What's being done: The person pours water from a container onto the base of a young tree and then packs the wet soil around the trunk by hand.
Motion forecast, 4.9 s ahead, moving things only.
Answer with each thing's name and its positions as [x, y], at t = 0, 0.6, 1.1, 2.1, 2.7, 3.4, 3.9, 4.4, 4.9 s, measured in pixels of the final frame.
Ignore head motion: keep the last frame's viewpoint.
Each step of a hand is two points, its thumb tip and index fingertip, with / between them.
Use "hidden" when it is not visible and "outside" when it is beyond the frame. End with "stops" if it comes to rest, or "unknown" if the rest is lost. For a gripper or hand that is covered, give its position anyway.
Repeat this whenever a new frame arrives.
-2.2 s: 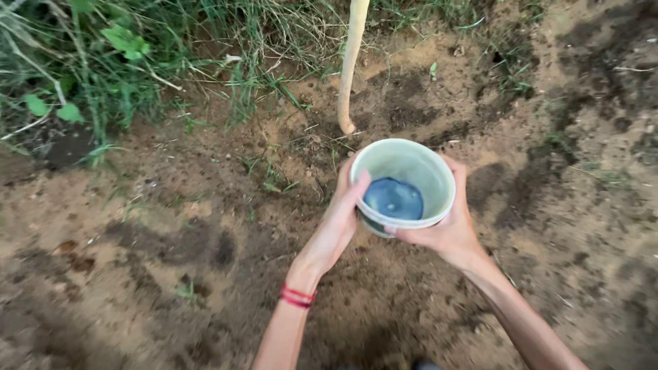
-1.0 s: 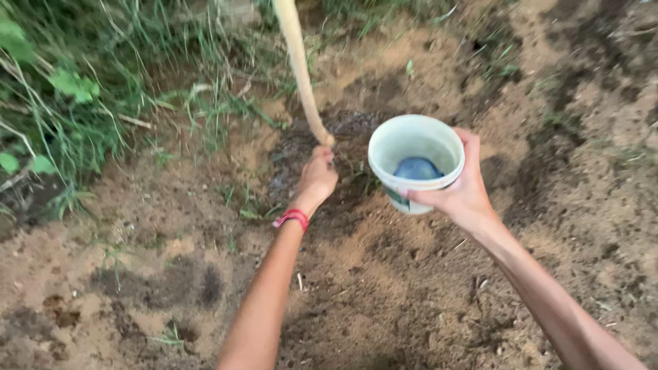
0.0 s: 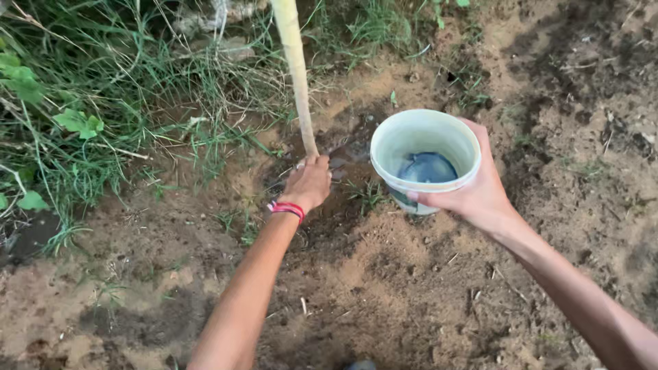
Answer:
white plastic bucket with green label: [425, 159] [389, 149] [453, 122] [464, 130] [455, 138] [450, 128] [449, 132] [445, 130] [493, 123]
left hand: [328, 174]/[323, 164] [346, 153]/[348, 159] [369, 144]/[359, 133] [368, 178]/[362, 175] [370, 192]/[363, 191] [372, 180]/[363, 186] [380, 196]/[367, 199] [351, 189]/[346, 196] [396, 145]/[385, 137]
right hand: [412, 200]/[446, 119] [384, 186]/[408, 120] [439, 169]/[471, 93] [452, 174]/[484, 100] [445, 183]/[473, 108] [440, 174]/[466, 100] [440, 181]/[462, 104] [439, 180]/[458, 102] [478, 170]/[513, 98]

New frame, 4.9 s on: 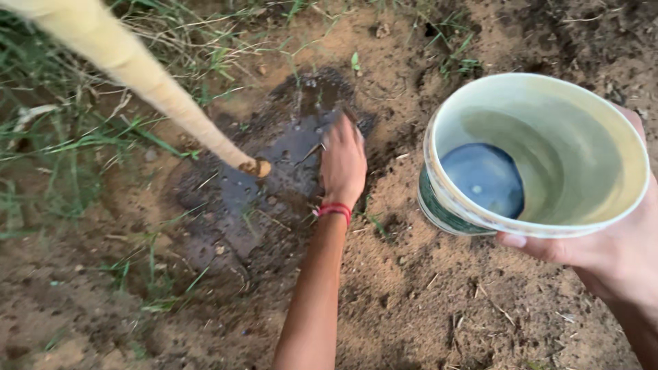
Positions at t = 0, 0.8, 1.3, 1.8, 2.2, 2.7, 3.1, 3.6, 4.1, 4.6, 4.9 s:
white plastic bucket with green label: [531, 156] [532, 154] [553, 156] [562, 160] [569, 154] [580, 144] [585, 149] [569, 145] [525, 135] [484, 142] [507, 146]
left hand: [358, 133]/[343, 119] [400, 182]/[366, 142] [360, 167]/[359, 141] [363, 150]/[321, 137] [387, 162]/[339, 138] [376, 154]/[339, 134] [380, 160]/[333, 137] [372, 150]/[352, 137] [328, 137]/[326, 127] [384, 196]/[363, 172] [374, 181]/[361, 165]
right hand: [503, 239]/[564, 111] [496, 227]/[561, 112] [520, 235]/[595, 117] [529, 235]/[595, 121] [543, 230]/[587, 124] [548, 220]/[590, 114] [550, 218]/[609, 103] [535, 218]/[554, 136] [501, 203]/[551, 93] [469, 216]/[508, 108] [486, 223]/[531, 104]

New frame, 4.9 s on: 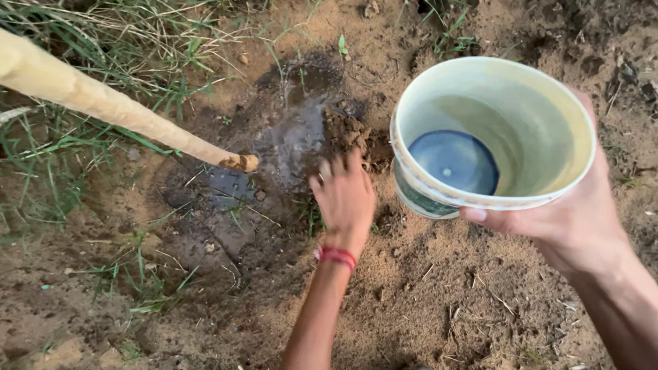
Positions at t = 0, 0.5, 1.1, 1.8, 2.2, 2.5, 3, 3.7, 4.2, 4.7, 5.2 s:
white plastic bucket with green label: [490, 137] [562, 136] [609, 148] [649, 182] outside [632, 183] [596, 178] [549, 175] [534, 170] [539, 258] [531, 263]
left hand: [365, 171]/[352, 155] [373, 151]/[357, 126] [424, 154]/[427, 116] [398, 173]/[401, 152] [364, 117]/[357, 120] [330, 61]/[285, 58] [352, 102]/[332, 79] [375, 159]/[352, 131] [366, 198]/[340, 164] [353, 241]/[296, 200] [341, 211]/[306, 186]
right hand: [469, 221]/[518, 88] [517, 215]/[603, 86] [564, 227]/[653, 108] [589, 254]/outside [601, 263]/outside [579, 255]/outside [558, 246]/[575, 176] [546, 249]/[537, 230] [537, 251]/[527, 224] [505, 339]/[521, 209] [491, 339]/[527, 208]

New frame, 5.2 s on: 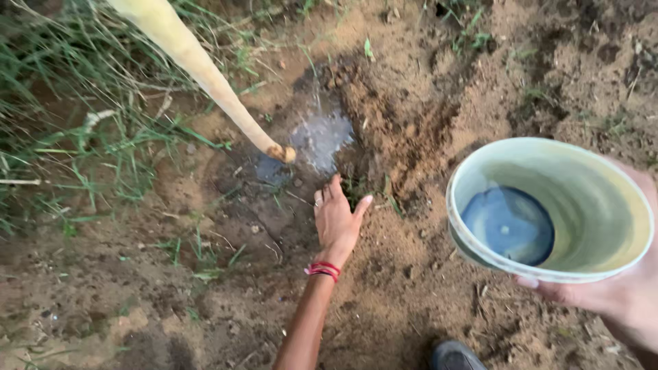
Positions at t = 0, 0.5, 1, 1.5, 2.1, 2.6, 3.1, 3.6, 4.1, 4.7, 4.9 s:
white plastic bucket with green label: [549, 210] [432, 126] [385, 52] [459, 102] [470, 100] [482, 102] [498, 118] [517, 113] [520, 108] [505, 110] [506, 109]
left hand: [371, 196]/[337, 175] [311, 95]/[319, 89] [294, 65]/[297, 69] [329, 125]/[287, 105] [339, 122]/[327, 113] [347, 136]/[341, 143] [352, 160]/[345, 175] [340, 37]/[324, 38] [345, 60]/[328, 40] [311, 112]/[301, 106] [315, 108]/[305, 112]
right hand: [515, 279]/[543, 164] [421, 190]/[459, 82] [378, 104]/outside [447, 151]/[486, 60] [456, 157]/[498, 54] [470, 156]/[507, 58] [489, 176]/[529, 67] [503, 172]/[548, 65] [504, 168]/[546, 65] [496, 170]/[530, 67] [488, 167]/[532, 65]

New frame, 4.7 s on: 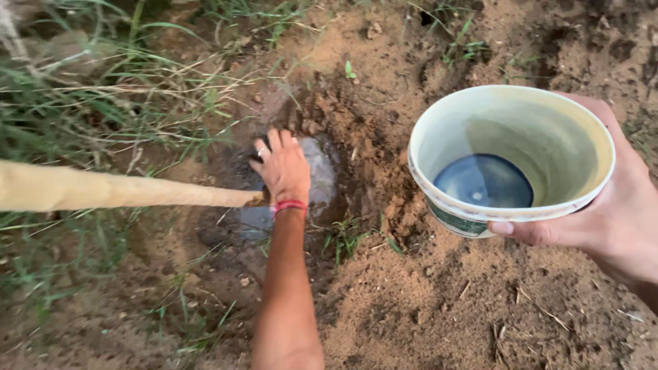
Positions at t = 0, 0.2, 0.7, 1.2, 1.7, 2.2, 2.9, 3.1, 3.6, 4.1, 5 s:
white plastic bucket with green label: [509, 159] [509, 160] [510, 166] [511, 163] [517, 162] [513, 163] [433, 209] [390, 230] [415, 265] [406, 245] [466, 200]
left hand: [298, 143]/[287, 138] [302, 138]/[293, 142] [321, 152]/[313, 166] [294, 72]/[276, 68] [308, 93]/[291, 76] [315, 108]/[298, 94] [251, 210]/[239, 193] [261, 212]/[252, 207] [288, 219]/[270, 223] [299, 233]/[281, 229] [261, 133]/[265, 96]
right hand: [504, 233]/[535, 107] [494, 231]/[537, 105] [502, 243]/[529, 110] [506, 245]/[530, 108] [507, 240]/[538, 104] [494, 244]/[535, 106] [425, 297]/[448, 147] [400, 321]/[404, 169] [424, 355]/[429, 197] [411, 327]/[425, 184] [467, 274]/[485, 148]

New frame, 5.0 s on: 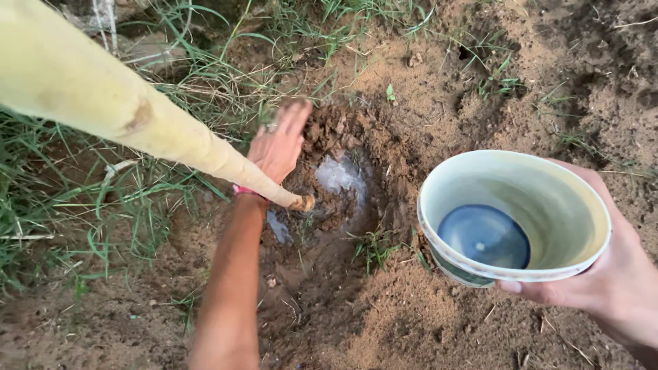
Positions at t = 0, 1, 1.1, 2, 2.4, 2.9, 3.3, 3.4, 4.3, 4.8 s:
white plastic bucket with green label: [512, 218] [488, 215] [488, 211] [495, 232] [516, 241] [496, 225] [490, 206] [491, 205] [466, 201] [464, 214]
left hand: [295, 142]/[305, 107] [302, 187]/[317, 170] [302, 183]/[314, 171] [295, 181]/[293, 174] [278, 236]/[277, 219] [258, 151]/[250, 125] [274, 164]/[270, 138] [272, 164]/[269, 144] [254, 195]/[272, 158] [277, 194]/[308, 175]
right hand: [512, 288]/[532, 171] [474, 283]/[501, 161] [472, 280]/[502, 160] [499, 309]/[511, 179] [523, 320]/[534, 185] [496, 295]/[512, 176] [481, 268]/[505, 156] [480, 266]/[505, 156] [467, 270]/[485, 149] [464, 285]/[480, 162]

